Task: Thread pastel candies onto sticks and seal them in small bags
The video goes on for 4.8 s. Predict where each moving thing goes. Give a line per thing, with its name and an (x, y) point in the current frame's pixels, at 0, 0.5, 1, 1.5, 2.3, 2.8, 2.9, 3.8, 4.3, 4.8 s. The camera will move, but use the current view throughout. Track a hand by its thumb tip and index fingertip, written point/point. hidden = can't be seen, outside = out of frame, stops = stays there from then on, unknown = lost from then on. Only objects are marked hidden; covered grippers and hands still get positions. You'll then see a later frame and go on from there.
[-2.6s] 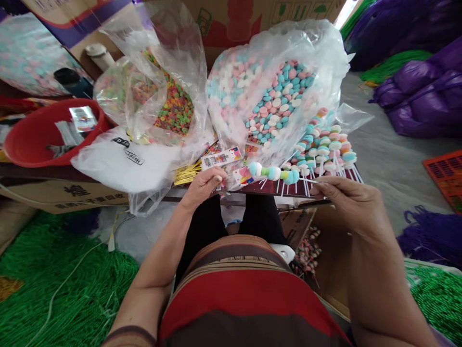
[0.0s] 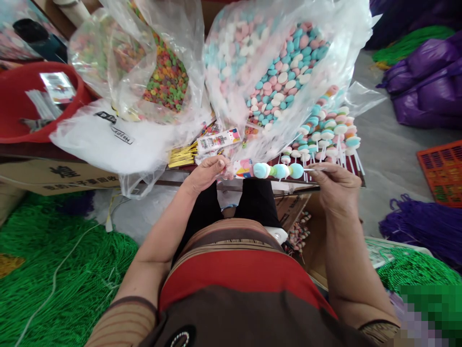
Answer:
blue and green candy skewer: (279, 171) (278, 169) (277, 169) (272, 173) (256, 177) (250, 172) (249, 165) (233, 142) (243, 113) (229, 118)
small clear printed candy bag: (235, 170) (236, 169) (236, 168) (238, 172) (240, 179) (243, 171) (245, 165) (228, 130) (243, 103) (227, 113)
left hand: (223, 162)/(226, 171) (227, 161)/(228, 170) (227, 158)/(228, 167) (231, 161)/(228, 169) (238, 177)/(238, 178) (243, 172)/(236, 174) (245, 161)/(239, 167) (244, 121)/(248, 136) (256, 145)/(254, 153) (244, 163)/(236, 167)
right hand: (306, 169)/(311, 169) (303, 170)/(309, 169) (301, 173)/(304, 172) (312, 173)/(308, 181) (293, 176)/(294, 184) (287, 175)/(284, 185) (283, 173)/(277, 181) (249, 172)/(242, 179) (246, 171)/(245, 176) (248, 168)/(248, 175)

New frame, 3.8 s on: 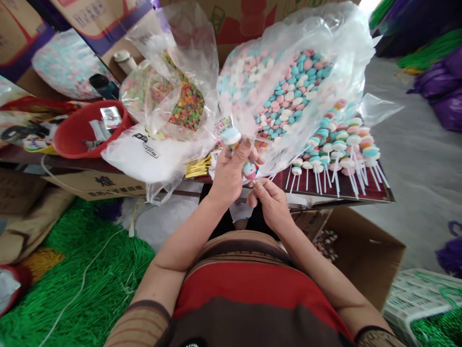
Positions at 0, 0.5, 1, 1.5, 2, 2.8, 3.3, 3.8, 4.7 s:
blue and green candy skewer: (240, 154) (248, 130) (237, 135) (226, 140) (267, 170) (262, 168) (262, 167) (209, 148) (217, 154)
small clear printed candy bag: (235, 145) (248, 122) (235, 130) (225, 138) (267, 169) (263, 166) (263, 166) (209, 146) (217, 152)
left hand: (247, 137)/(253, 149) (259, 157)/(261, 164) (250, 173)/(245, 177) (246, 163)/(241, 179) (261, 200)/(263, 216) (261, 188)/(254, 199) (251, 184)/(250, 189) (214, 159)/(216, 169) (219, 167)/(223, 166)
right hand: (256, 181)/(250, 188) (252, 180)/(252, 185) (254, 178)/(256, 185) (244, 185)/(245, 191) (267, 171)/(255, 165) (254, 173)/(256, 166) (249, 165)/(255, 166) (234, 172)/(233, 174) (235, 172)/(235, 171)

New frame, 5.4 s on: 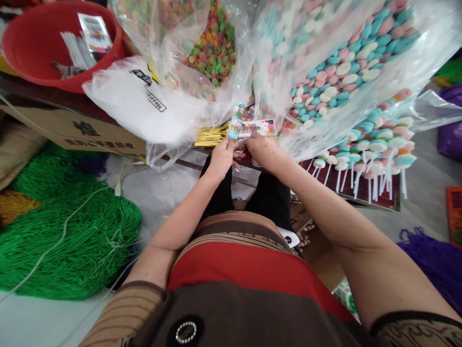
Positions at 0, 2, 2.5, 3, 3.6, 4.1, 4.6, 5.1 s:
blue and green candy skewer: (236, 123) hidden (249, 114) (266, 120) (285, 134) (265, 122) (273, 121) (274, 122)
small clear printed candy bag: (237, 121) hidden (249, 112) (266, 118) (286, 132) (267, 119) (275, 118) (274, 120)
gold twist tie: hidden (238, 142) (246, 145) (252, 145) (260, 160) (255, 147) (260, 150) (258, 150)
right hand: (249, 146)/(246, 147) (249, 143)/(246, 142) (246, 145)/(246, 144) (251, 142)/(257, 150) (258, 158)/(258, 159) (257, 148)/(259, 152) (257, 150)/(262, 156) (259, 150)/(265, 157)

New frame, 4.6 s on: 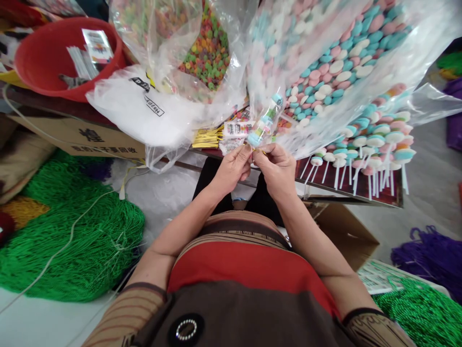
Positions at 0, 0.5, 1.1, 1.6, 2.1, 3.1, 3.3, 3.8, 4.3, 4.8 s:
blue and green candy skewer: (265, 120) (265, 121) (269, 127) (291, 144) (276, 124) (246, 184) (248, 155) (287, 197) hidden hidden
small clear printed candy bag: (266, 118) (266, 119) (271, 126) (293, 142) (278, 122) (246, 186) (248, 155) (287, 197) hidden hidden
gold twist tie: (254, 149) (252, 150) (254, 153) (265, 166) (257, 152) (251, 151) hidden hidden hidden hidden
small clear printed candy bag: (243, 128) (243, 128) (243, 128) (243, 128) (243, 128) (243, 128) (243, 128) (243, 128) (243, 128) (251, 124)
left hand: (253, 139)/(247, 160) (253, 145)/(247, 162) (255, 142)/(246, 165) (272, 156)/(256, 179) (256, 149)/(250, 165) unknown
right hand: (251, 150)/(257, 155) (253, 149)/(259, 156) (256, 151)/(258, 159) (262, 166)/(255, 160) (258, 149)/(264, 160) (254, 151)/(257, 161) (254, 154)/(256, 163) (292, 190)/(292, 194) unknown

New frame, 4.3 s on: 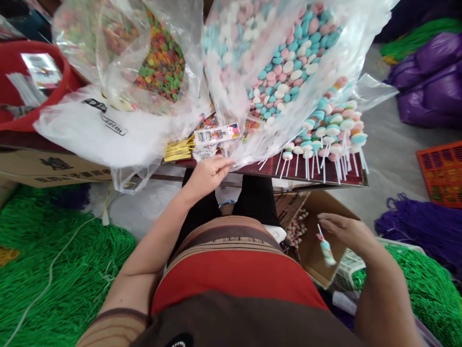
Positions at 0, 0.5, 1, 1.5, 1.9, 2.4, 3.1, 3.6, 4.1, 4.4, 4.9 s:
small clear printed candy bag: (217, 134) (223, 130) (235, 133) (251, 163) (257, 174) (247, 161) (237, 150) (237, 160) (241, 164) (242, 167) (246, 168)
white, pink and blue candy skewer: hidden hidden hidden hidden hidden hidden (342, 149) (280, 160) (278, 164) (278, 167) (270, 171)
left hand: (229, 164)/(236, 162) (222, 126)/(223, 128) (238, 132)/(238, 132) (247, 166)/(241, 171) (261, 167)/(254, 170) (245, 156)/(243, 159) (239, 147)/(232, 149) (235, 155)/(233, 156) (239, 161)/(238, 161) (239, 161)/(239, 162) (244, 161)/(241, 162)

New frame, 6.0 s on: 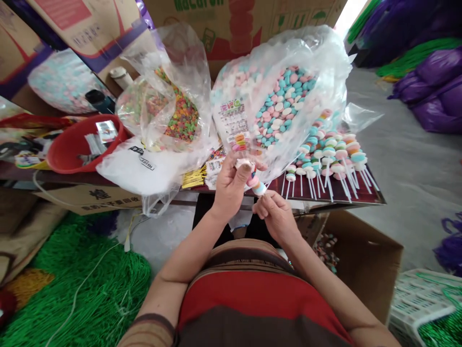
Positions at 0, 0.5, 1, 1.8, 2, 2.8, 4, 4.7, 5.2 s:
small clear printed candy bag: (235, 128) (230, 137) (213, 145) (228, 144) (227, 144) (198, 163) (216, 164) (213, 154) (212, 157)
white, pink and blue candy skewer: (252, 178) (245, 186) (241, 188) (246, 187) (243, 190) (241, 183) (236, 191) (239, 191) (235, 184)
left hand: (249, 164)/(252, 161) (232, 160)/(242, 153) (201, 161)/(218, 137) (232, 171)/(238, 156) (239, 158)/(242, 163) (205, 150)/(217, 155) (229, 159)/(234, 172) (228, 171)/(238, 170) (237, 166)/(241, 174)
right hand: (264, 193)/(261, 201) (257, 198)/(253, 208) (257, 203)/(253, 211) (255, 203)/(249, 208) (253, 204)/(248, 210) (257, 198)/(257, 199) (251, 205)/(245, 213) (255, 204)/(250, 209) (253, 206)/(251, 204)

